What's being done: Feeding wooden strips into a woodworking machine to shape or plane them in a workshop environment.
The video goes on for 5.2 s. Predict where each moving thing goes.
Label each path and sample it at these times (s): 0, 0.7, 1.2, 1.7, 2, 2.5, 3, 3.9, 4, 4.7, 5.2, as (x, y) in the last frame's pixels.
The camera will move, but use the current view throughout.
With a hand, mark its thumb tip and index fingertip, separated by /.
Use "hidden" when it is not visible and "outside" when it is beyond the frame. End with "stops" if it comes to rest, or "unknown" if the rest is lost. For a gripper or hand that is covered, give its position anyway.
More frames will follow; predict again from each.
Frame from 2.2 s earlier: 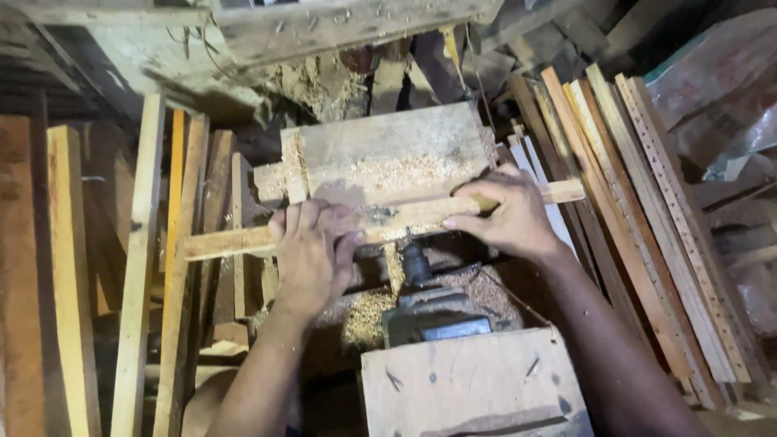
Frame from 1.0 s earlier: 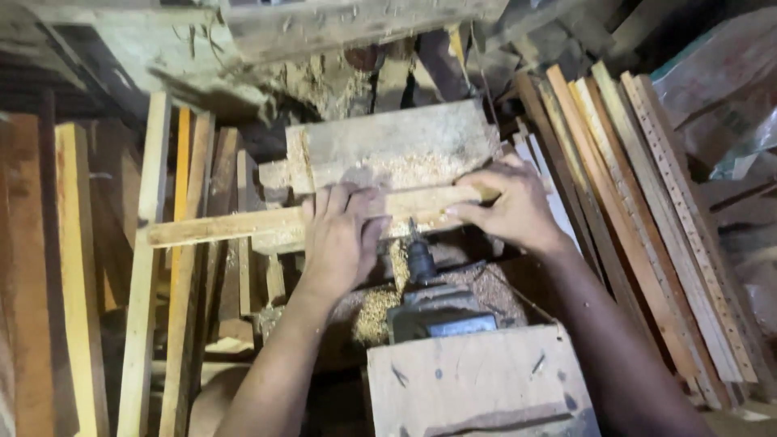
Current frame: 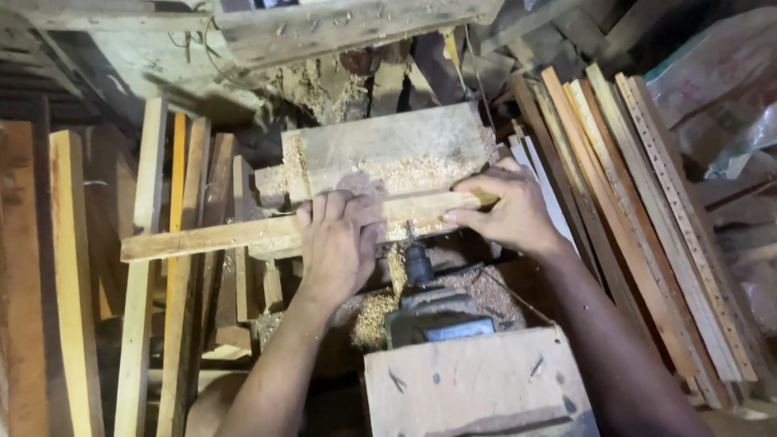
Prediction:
pale wooden strip with a dark knot: (334, 222) (315, 222) (309, 225) (298, 224) (292, 226) (281, 226) (268, 226) (246, 233) (240, 235) (233, 237) (219, 235)
left hand: (378, 231)/(368, 209) (381, 231)/(373, 206) (375, 228)/(373, 209) (381, 230)/(373, 208) (380, 232)/(371, 211) (387, 227)/(378, 207) (373, 225)/(367, 204) (369, 223)/(368, 206) (385, 226)/(384, 200) stops
right hand: (452, 218)/(459, 195) (447, 218)/(451, 194) (449, 217)/(453, 189) (444, 218)/(446, 196) (444, 219)/(450, 194) (439, 220)/(441, 196) (440, 214)/(439, 189) (433, 215)/(428, 189) (428, 218)/(425, 192) (427, 218)/(425, 192) (421, 220)/(415, 195)

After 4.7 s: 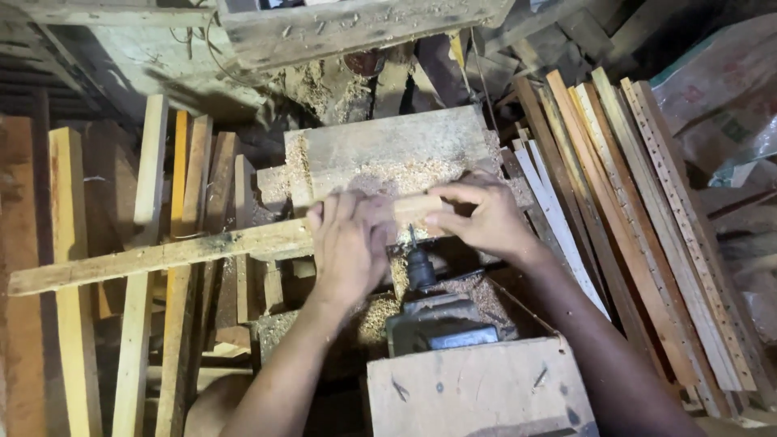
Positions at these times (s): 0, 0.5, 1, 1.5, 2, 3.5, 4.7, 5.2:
pale wooden strip with a dark knot: (236, 243) (221, 241) (219, 249) (251, 225) (353, 217) (512, 197) stops
tan wooden strip with a white edge: (183, 277) (183, 277) (183, 277) (183, 277) (183, 277) (149, 349) (183, 303) (389, 196)
left hand: (385, 228)/(381, 209) (391, 231)/(386, 210) (393, 236)/(386, 215) (365, 214)/(348, 180) (376, 232)/(385, 202) (150, 350)/(124, 367) (146, 371)/(141, 368) (262, 287)/(257, 258)
right hand: (430, 222)/(429, 196) (424, 225)/(419, 200) (430, 230)/(427, 206) (443, 205)/(439, 179) (489, 259)/(490, 227) (304, 312)/(285, 269) (179, 261)/(198, 254) (434, 177)/(426, 179)

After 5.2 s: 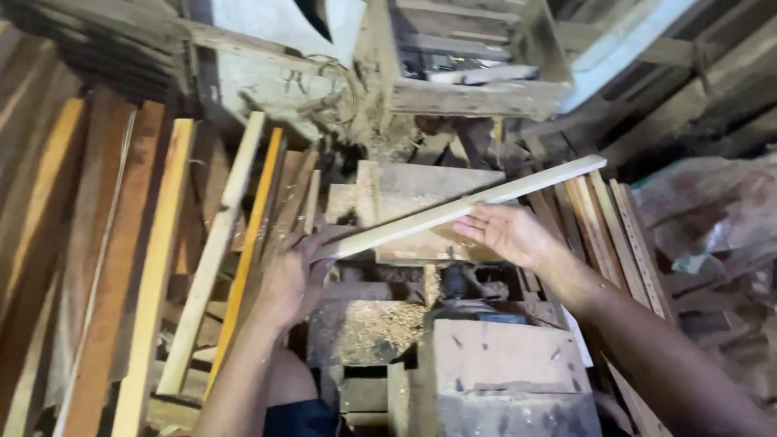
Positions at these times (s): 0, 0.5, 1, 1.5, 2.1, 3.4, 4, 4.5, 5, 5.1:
tan wooden strip with a white edge: (443, 214) (572, 202) (531, 98) (471, 203) (521, 242) (561, 248) (555, 247) (549, 247) (533, 246) (535, 247)
left hand: (331, 265)/(331, 242) (419, 236)/(419, 222) (394, 225)/(391, 208) (369, 219)/(347, 196) (400, 238)/(404, 230) (443, 247)/(450, 238) (436, 251)/(436, 235) (434, 251)/(432, 236) (417, 249)/(418, 236) (419, 250)/(419, 239)
right hand: (478, 208)/(470, 209) (595, 198)/(591, 186) (522, 121)/(513, 120) (488, 224)/(467, 197) (488, 254)/(486, 230) (492, 255)/(501, 238) (480, 251)/(489, 236) (480, 253)/(490, 236) (489, 253)/(499, 237) (490, 255)/(498, 238)

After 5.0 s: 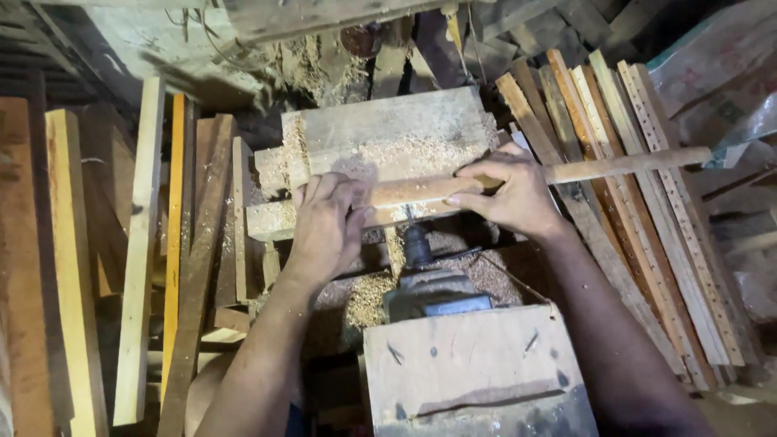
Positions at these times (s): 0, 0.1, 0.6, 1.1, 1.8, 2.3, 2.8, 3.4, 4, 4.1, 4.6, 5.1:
tan wooden strip with a white edge: (510, 180) (511, 181) (500, 182) (499, 183) (481, 188) (477, 185) (463, 180) (454, 190) (443, 192) (441, 194) (426, 192) (411, 192)
right hand: (454, 200)/(462, 177) (455, 203)/(462, 179) (436, 203)/(445, 182) (437, 202)/(447, 181) (455, 209)/(465, 184) (438, 201)/(446, 183) (448, 197)/(456, 174) (449, 204)/(460, 181) (433, 206)/(442, 184) (434, 205)/(443, 183) (456, 200)/(468, 177) (443, 199)/(452, 178)

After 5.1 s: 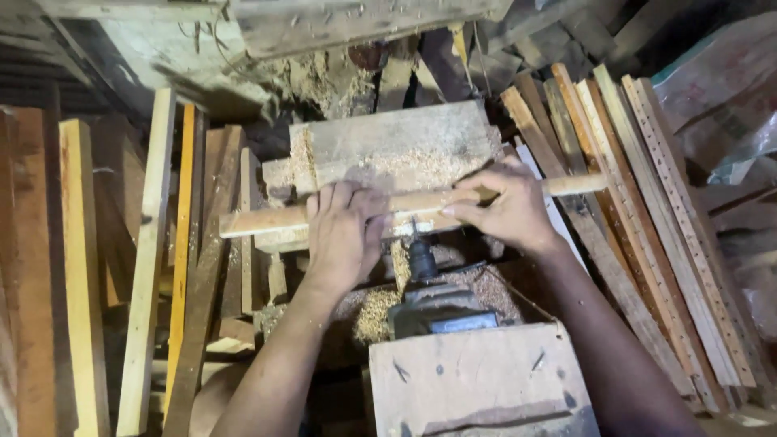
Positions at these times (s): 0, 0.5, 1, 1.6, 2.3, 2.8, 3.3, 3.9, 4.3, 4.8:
tan wooden strip with a white edge: (415, 204) (410, 213) (390, 209) (375, 211) (355, 217) (351, 217) (334, 217) (319, 217) (313, 225) (300, 220)
left hand: (381, 224)/(376, 199) (382, 233)/(372, 211) (362, 227)/(353, 207) (381, 227)/(371, 204) (360, 226)/(350, 206) (362, 230)/(353, 208) (383, 225)/(371, 205) (381, 225)/(376, 206) (381, 231)/(374, 216) (392, 223)/(384, 206)
right hand: (447, 211)/(457, 190) (445, 219)/(456, 200) (469, 212)/(479, 187) (456, 212)/(467, 190) (470, 212)/(481, 187) (467, 211)/(477, 189) (449, 211)/(462, 191) (455, 212)/(462, 188) (452, 219)/(462, 195) (436, 215)/(443, 194)

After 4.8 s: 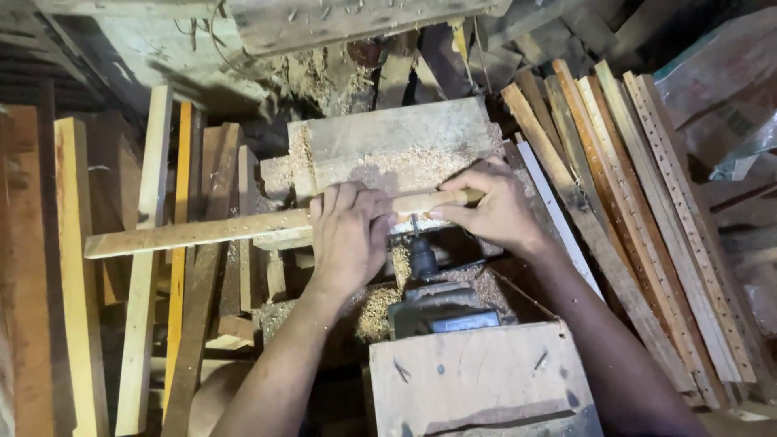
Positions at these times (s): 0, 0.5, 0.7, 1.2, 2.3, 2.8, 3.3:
tan wooden strip with a white edge: (299, 220) (294, 219) (281, 224) (274, 232) (256, 226) (244, 229) (235, 229)
left hand: (391, 221)/(384, 205) (379, 215)/(381, 204) (382, 224)/(379, 204) (388, 228)/(379, 211) (380, 219)/(372, 199) (388, 223)/(383, 207) (376, 218)/(375, 203)

